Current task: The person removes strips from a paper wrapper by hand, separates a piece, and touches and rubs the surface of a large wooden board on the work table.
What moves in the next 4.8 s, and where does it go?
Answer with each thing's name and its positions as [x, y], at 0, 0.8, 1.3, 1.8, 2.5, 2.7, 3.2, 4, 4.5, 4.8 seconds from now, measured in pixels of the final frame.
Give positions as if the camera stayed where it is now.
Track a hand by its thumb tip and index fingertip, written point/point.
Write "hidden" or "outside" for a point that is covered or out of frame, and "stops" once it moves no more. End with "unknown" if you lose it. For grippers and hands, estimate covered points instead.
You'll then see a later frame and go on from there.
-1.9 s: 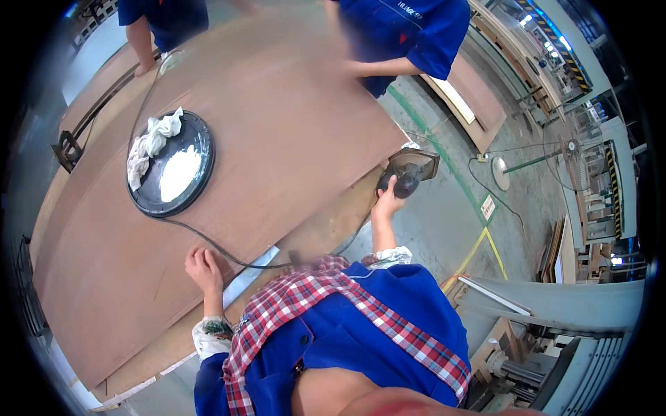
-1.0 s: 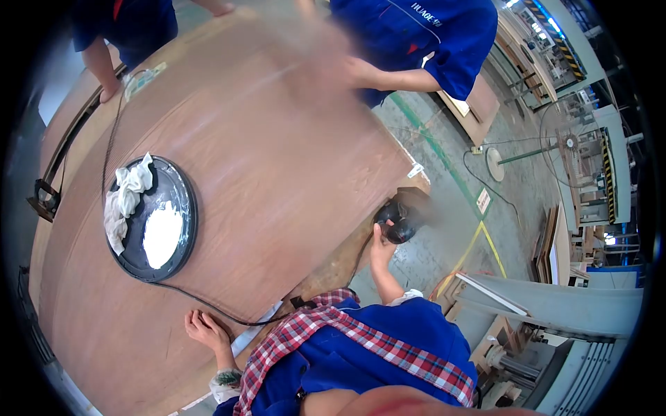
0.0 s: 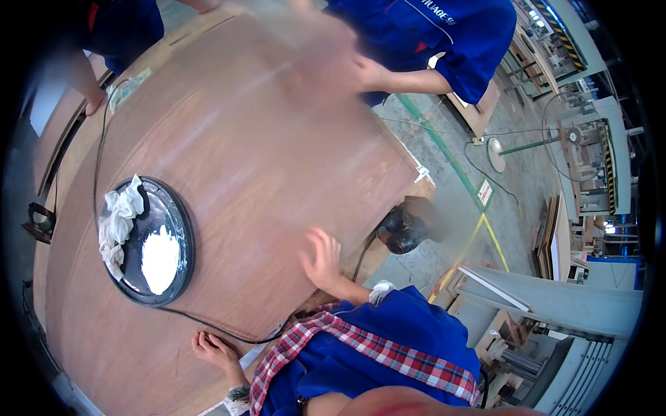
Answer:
round black tray with white paste and rags: [148, 241] [148, 241] [148, 241] [148, 241] [148, 241] [148, 241] [148, 241] [148, 241] [212, 189] [211, 201]
left hand: [210, 336]/[201, 334] [208, 334]/[200, 332] [208, 330]/[200, 328] [208, 315]/[202, 312] [212, 295]/[207, 293] [218, 287]/[211, 283] [196, 288]/[182, 284] [160, 237]/[165, 227] [165, 256]/[171, 241] [158, 260]/[166, 244]
right hand: [303, 253]/[309, 234] [299, 253]/[302, 238] [298, 250]/[301, 235] [304, 247]/[309, 235] [303, 226]/[307, 216] [313, 212]/[317, 203] [321, 212]/[328, 197] [269, 143]/[274, 138] [232, 113]/[250, 104] [251, 129]/[248, 132]

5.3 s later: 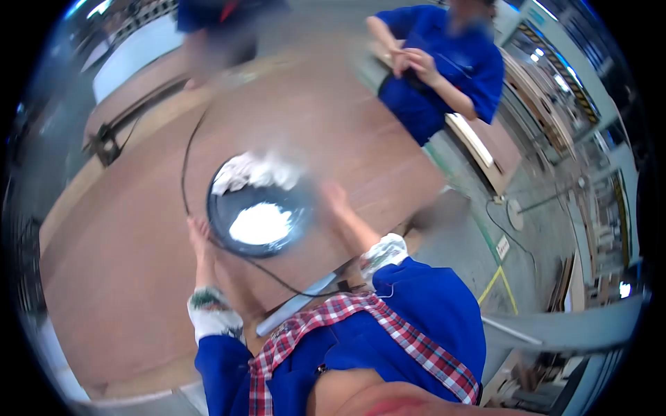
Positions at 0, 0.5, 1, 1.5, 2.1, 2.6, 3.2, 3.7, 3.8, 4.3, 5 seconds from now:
left hand: [189, 220]/[195, 218] [203, 301]/[190, 302] unknown
right hand: [324, 186]/[324, 184] [370, 206]/[385, 194] [373, 206]/[387, 194] [373, 207]/[387, 195] [371, 208]/[385, 196] stops

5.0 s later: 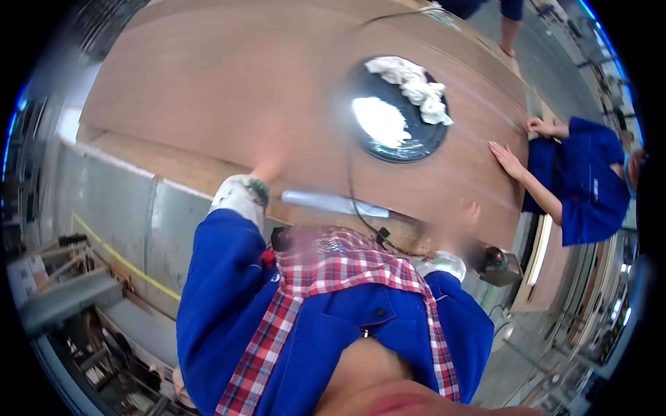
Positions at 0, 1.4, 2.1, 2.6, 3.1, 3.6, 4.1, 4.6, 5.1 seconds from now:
left hand: [294, 134]/[280, 116] [296, 84]/[285, 65] [291, 139]/[288, 114] [244, 139]/[229, 123] [281, 185]/[277, 160] [279, 171]/[262, 149] [292, 147]/[266, 128] [278, 111]/[254, 98] [271, 113]/[250, 100]
right hand: [461, 200]/[475, 203] [459, 198]/[472, 202] [460, 200]/[473, 204] [460, 197]/[472, 202] [462, 197]/[474, 202] [462, 198]/[474, 202] [447, 189]/[465, 194] unknown

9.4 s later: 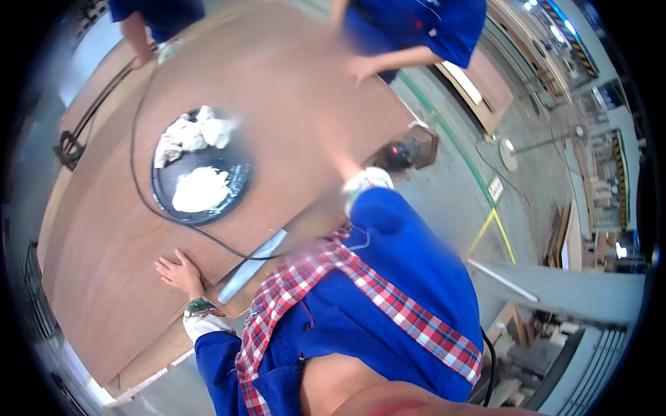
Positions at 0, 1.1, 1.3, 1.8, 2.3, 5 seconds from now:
right hand: [322, 130]/[330, 116] [300, 172]/[307, 173] stops

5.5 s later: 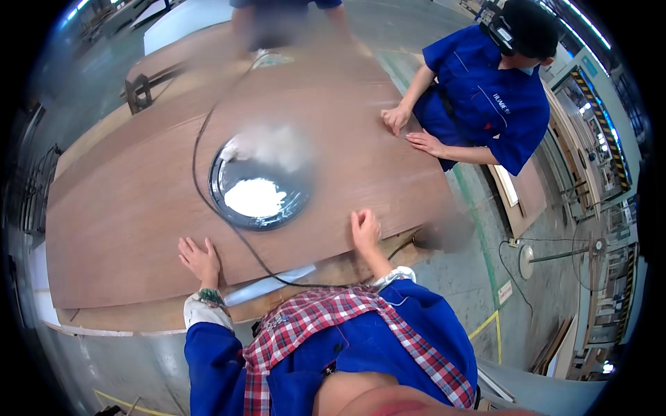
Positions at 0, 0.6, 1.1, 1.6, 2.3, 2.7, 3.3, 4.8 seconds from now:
right hand: [354, 213]/[360, 215] [321, 154]/[322, 153] [315, 151]/[318, 151] [339, 166]/[350, 156] [403, 165]/[426, 152] [401, 161]/[422, 148] [387, 171]/[405, 155] [340, 207]/[344, 207]

